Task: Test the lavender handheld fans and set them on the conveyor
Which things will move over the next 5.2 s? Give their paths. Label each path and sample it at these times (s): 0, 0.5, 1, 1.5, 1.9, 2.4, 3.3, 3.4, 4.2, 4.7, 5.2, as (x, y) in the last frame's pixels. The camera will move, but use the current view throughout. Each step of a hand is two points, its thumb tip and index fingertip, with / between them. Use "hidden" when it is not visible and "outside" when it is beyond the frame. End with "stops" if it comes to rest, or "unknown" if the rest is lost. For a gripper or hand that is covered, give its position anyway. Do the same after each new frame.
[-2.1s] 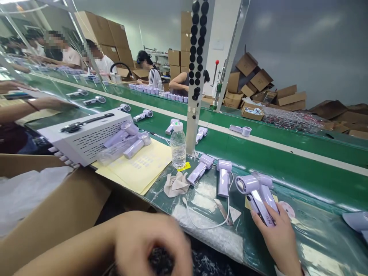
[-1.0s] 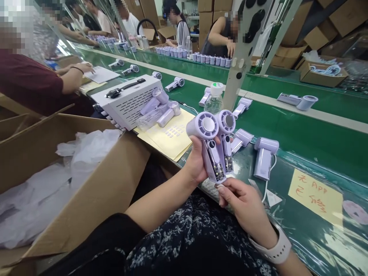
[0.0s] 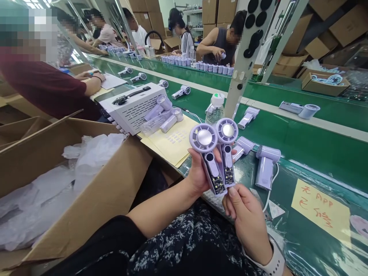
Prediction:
lavender handheld fan: (208, 156) (174, 143) (185, 179) (197, 185) (204, 202) (190, 194) (231, 165) (236, 171) (232, 173) (231, 173) (232, 177)
lavender handheld fan: (227, 150) (186, 138) (199, 188) (219, 188) (225, 210) (207, 202) (277, 186) (288, 192) (270, 187) (271, 190) (270, 191)
off-white wiping cloth: (208, 163) (208, 163) (212, 161) (250, 167) (219, 178) (214, 168) (207, 155) stops
white charging cable: (268, 198) (256, 217) (256, 217) (256, 217) (256, 217) (256, 217) hidden hidden hidden hidden hidden
left hand: (190, 147)/(219, 164) (161, 136)/(185, 145) (171, 158)/(194, 185) (190, 160)/(206, 194) (205, 172)/(214, 211) (192, 169)/(199, 203) (230, 172)/(232, 170) (245, 190)/(240, 173) (244, 194)/(237, 175) (240, 185)/(235, 181) (242, 187)/(236, 179)
right hand: (230, 185)/(229, 205) (219, 172)/(223, 164) (218, 154)/(216, 145) (250, 143)/(236, 151) (209, 181)/(194, 164) (189, 164)/(188, 174) (273, 195)/(263, 187) (280, 199)/(268, 187) (263, 197)/(254, 186) (265, 195)/(255, 187) (266, 194)/(256, 185)

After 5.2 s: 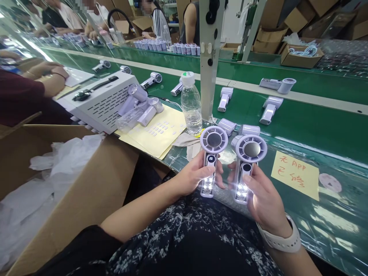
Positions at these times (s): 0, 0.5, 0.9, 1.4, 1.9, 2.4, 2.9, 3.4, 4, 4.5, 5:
lavender handheld fan: (210, 159) (208, 158) (209, 158) (210, 162) (215, 171) (217, 172) (215, 173) (212, 162) (227, 159) (230, 162) (226, 167)
lavender handheld fan: (247, 166) (246, 166) (247, 167) (249, 172) (250, 183) (253, 182) (255, 181) (251, 177) (277, 178) (266, 175) (279, 184)
left hand: (218, 167)/(216, 160) (215, 175)/(215, 160) (218, 175)/(214, 165) (217, 168)/(212, 157) (210, 161)/(215, 160) (215, 159)/(221, 162) (210, 155)/(221, 190) (220, 163)/(223, 158) (227, 168)/(231, 148) (232, 178)/(228, 152) unknown
right hand: (242, 169)/(234, 163) (241, 169)/(233, 166) (242, 169)/(235, 167) (255, 167)/(234, 172) (264, 176)/(239, 178) (267, 179)/(249, 186) (270, 176)/(248, 177) (261, 168)/(243, 166) (290, 169)/(270, 165) (269, 177)/(266, 157) unknown

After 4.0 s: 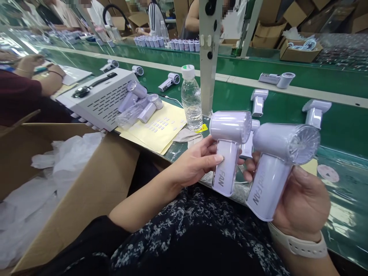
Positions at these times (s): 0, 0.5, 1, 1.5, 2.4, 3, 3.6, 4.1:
lavender handheld fan: (228, 150) (231, 153) (227, 156) (221, 160) (224, 226) (196, 183) (227, 190) (226, 189)
lavender handheld fan: (276, 165) (266, 164) (278, 171) (294, 179) (256, 179) (196, 150) (218, 151) (223, 149)
off-white wiping cloth: (187, 137) (187, 137) (187, 137) (187, 137) (187, 137) (203, 141) (228, 146) (238, 145)
left hand: (228, 157)/(232, 139) (233, 167)/(229, 143) unknown
right hand: (289, 156)/(269, 153) (268, 165)/(265, 147) unknown

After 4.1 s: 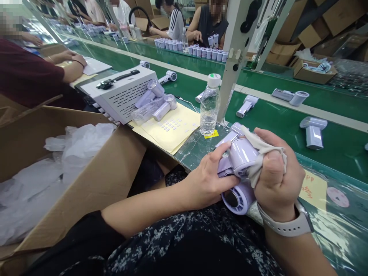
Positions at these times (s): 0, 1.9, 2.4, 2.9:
lavender handheld fan: (238, 197) (255, 214) (268, 176) (259, 162)
lavender handheld fan: (239, 157) (268, 158) hidden hidden
off-white wiping cloth: (265, 156) (286, 172) (302, 180) (316, 188)
left hand: (229, 184)/(238, 178) (248, 244)/(261, 193) (286, 177)/(273, 167) (271, 147)/(263, 151)
right hand: (270, 151)/(258, 131) (278, 176)/(299, 139) unknown

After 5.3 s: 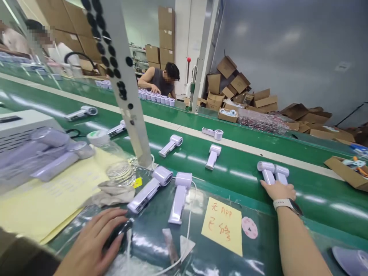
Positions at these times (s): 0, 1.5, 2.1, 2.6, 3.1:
white charging cable: (185, 245) (160, 259) (159, 248) (160, 252) (164, 251)
lavender handheld fan: (267, 173) (89, 227) (74, 232) (63, 238) (68, 258)
lavender handheld fan: (282, 176) (115, 212) (106, 218) (100, 222) (103, 229)
left hand: (121, 233)/(128, 221) (34, 235)/(117, 223) (17, 229)/(102, 228) (5, 233)/(95, 233) outside/(100, 252)
right hand: (263, 181)/(273, 184) outside outside outside outside

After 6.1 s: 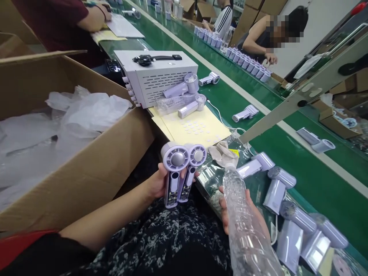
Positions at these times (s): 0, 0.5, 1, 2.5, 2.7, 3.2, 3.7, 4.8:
off-white wiping cloth: (223, 155) (223, 155) (223, 155) (248, 232) (252, 228) (256, 238) (257, 237) (253, 240)
lavender handheld fan: (174, 172) (171, 165) (173, 169) (239, 191) (239, 195) (243, 203) (244, 201) (242, 204)
lavender handheld fan: (191, 169) (189, 162) (190, 167) (264, 189) (268, 191) (276, 202) (272, 202) (271, 207)
clear plastic bottle: (246, 226) (239, 216) (276, 118) (271, 132) stops
left hand: (158, 166)/(182, 180) (154, 161)/(182, 174) (158, 154)/(184, 173) (232, 170)/(251, 192) (232, 177)/(252, 194) (238, 181)/(258, 206) (239, 175)/(253, 207) (239, 178)/(257, 211)
right hand: (246, 187)/(222, 188) (240, 190)/(215, 193) (249, 124)/(278, 114) (247, 211)/(243, 215) (248, 217)/(244, 223) (251, 224)/(251, 225) (251, 223)/(249, 221) (251, 228)/(246, 225)

